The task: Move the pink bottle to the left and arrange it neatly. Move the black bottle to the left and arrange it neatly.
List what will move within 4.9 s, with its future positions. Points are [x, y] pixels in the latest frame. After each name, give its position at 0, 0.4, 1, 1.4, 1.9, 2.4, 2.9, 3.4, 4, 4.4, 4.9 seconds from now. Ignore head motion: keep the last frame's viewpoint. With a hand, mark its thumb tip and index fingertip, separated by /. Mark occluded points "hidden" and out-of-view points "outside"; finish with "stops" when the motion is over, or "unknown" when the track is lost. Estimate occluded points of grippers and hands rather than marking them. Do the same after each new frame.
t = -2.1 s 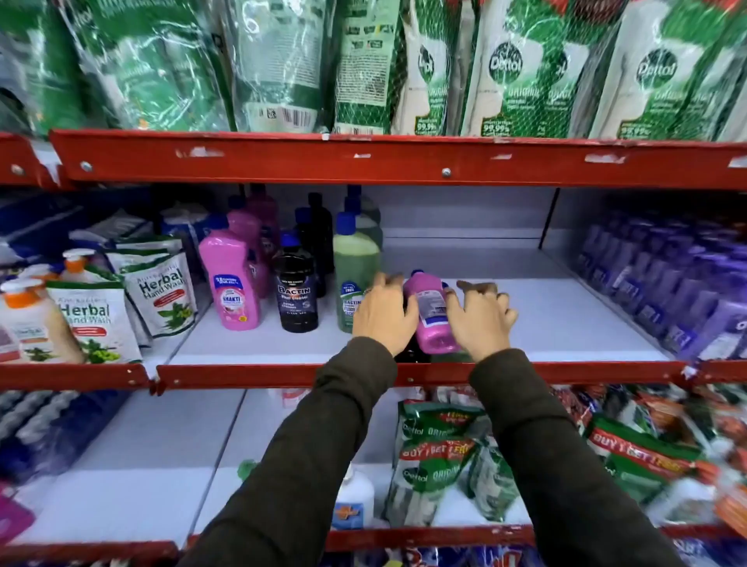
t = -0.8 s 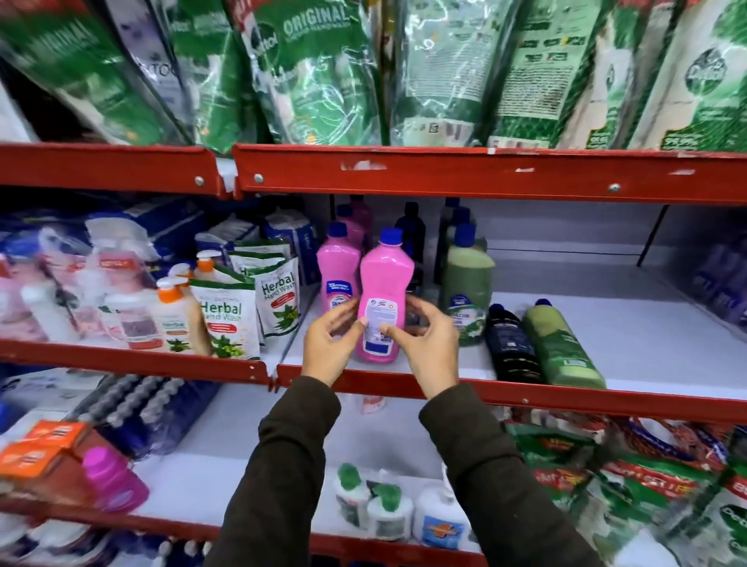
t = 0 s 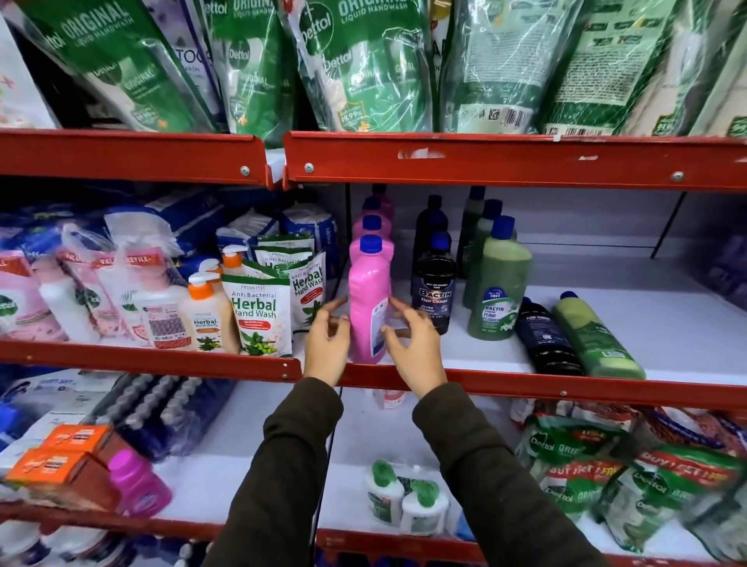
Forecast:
black bottle with blue cap: [545, 340] [545, 340] [545, 340] [545, 340] [547, 333] [562, 313] [457, 306] [447, 309] [440, 308] stops
left hand: [345, 319]/[346, 300] [350, 327]/[346, 300] [363, 317]/[354, 296] [522, 328]/[512, 324] [554, 334]/[515, 333] [564, 333]/[537, 308] [452, 330]/[432, 301] [422, 333]/[425, 311] [416, 324]/[419, 306] [421, 327]/[418, 312] [574, 344]/[557, 346]
right hand: [383, 327]/[391, 296] [370, 339]/[385, 302] [454, 320]/[457, 304] [586, 330]/[574, 315] [576, 333]/[566, 328] [580, 326]/[578, 314] [476, 328]/[479, 309] [467, 328]/[472, 317] [458, 343]/[458, 313] [471, 339]/[472, 313] [609, 343]/[614, 348]

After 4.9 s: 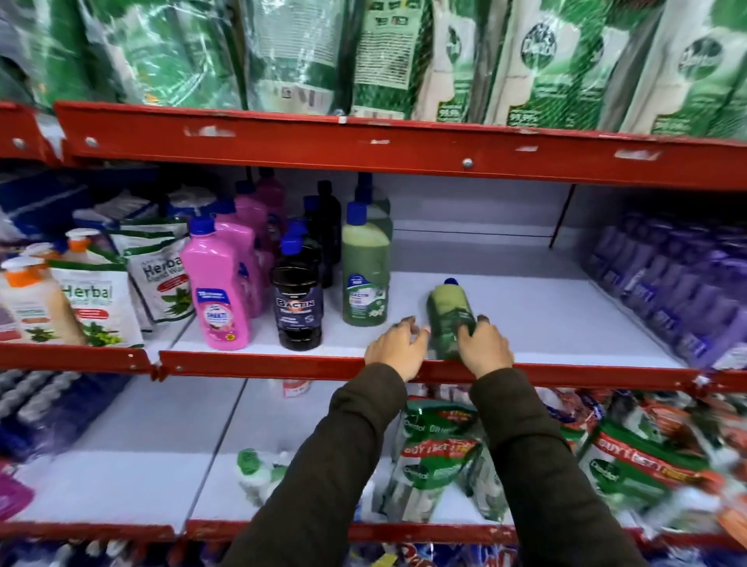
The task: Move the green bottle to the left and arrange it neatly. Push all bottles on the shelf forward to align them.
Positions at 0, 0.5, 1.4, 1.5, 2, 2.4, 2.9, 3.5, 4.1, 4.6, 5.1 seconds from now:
black bottle with blue cap: [296, 296] [296, 296] [296, 296] [296, 296] [296, 296] [296, 296] [296, 296] [296, 296] [295, 299] [288, 303] [283, 304]
green bottle with blue cap: [452, 319] [452, 295] [378, 288] [378, 287] [366, 290] [368, 290] stops
left hand: [425, 329]/[419, 330] [441, 321]/[430, 310] [346, 325]/[350, 318] [353, 326]/[353, 312] [344, 328]/[338, 298] [340, 332]/[339, 310] [334, 311]/[342, 289] [317, 329]/[322, 305] [249, 293]/[270, 278] [245, 312]/[262, 291] [165, 291]/[187, 273]
right hand: [464, 327]/[474, 332] [454, 329]/[480, 300] [384, 335]/[391, 302] [374, 341]/[385, 297] [386, 338]/[384, 316] [398, 333]/[389, 316] [410, 315]/[397, 293] [415, 327]/[412, 305] [319, 305]/[319, 284] [309, 319]/[317, 295] [231, 303]/[237, 287]

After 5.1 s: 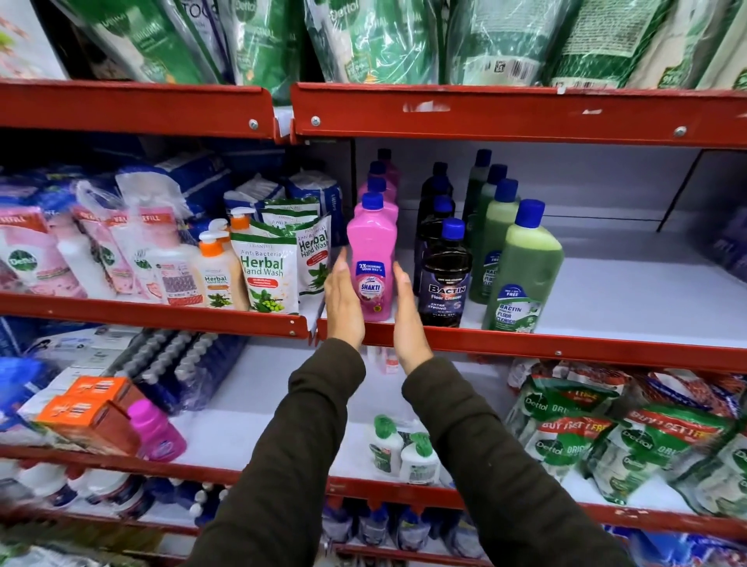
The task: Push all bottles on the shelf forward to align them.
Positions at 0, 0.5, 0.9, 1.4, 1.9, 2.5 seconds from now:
left hand: [339, 262]/[345, 247] [332, 268]/[344, 254] [332, 286]/[336, 269] [417, 289]/[419, 272] [417, 292]/[417, 271] [517, 295]/[489, 280]
right hand: [399, 274]/[391, 261] [396, 279]/[383, 261] [421, 297]/[406, 279] [473, 298]/[468, 278] [500, 310]/[490, 289] [567, 302]/[551, 286]

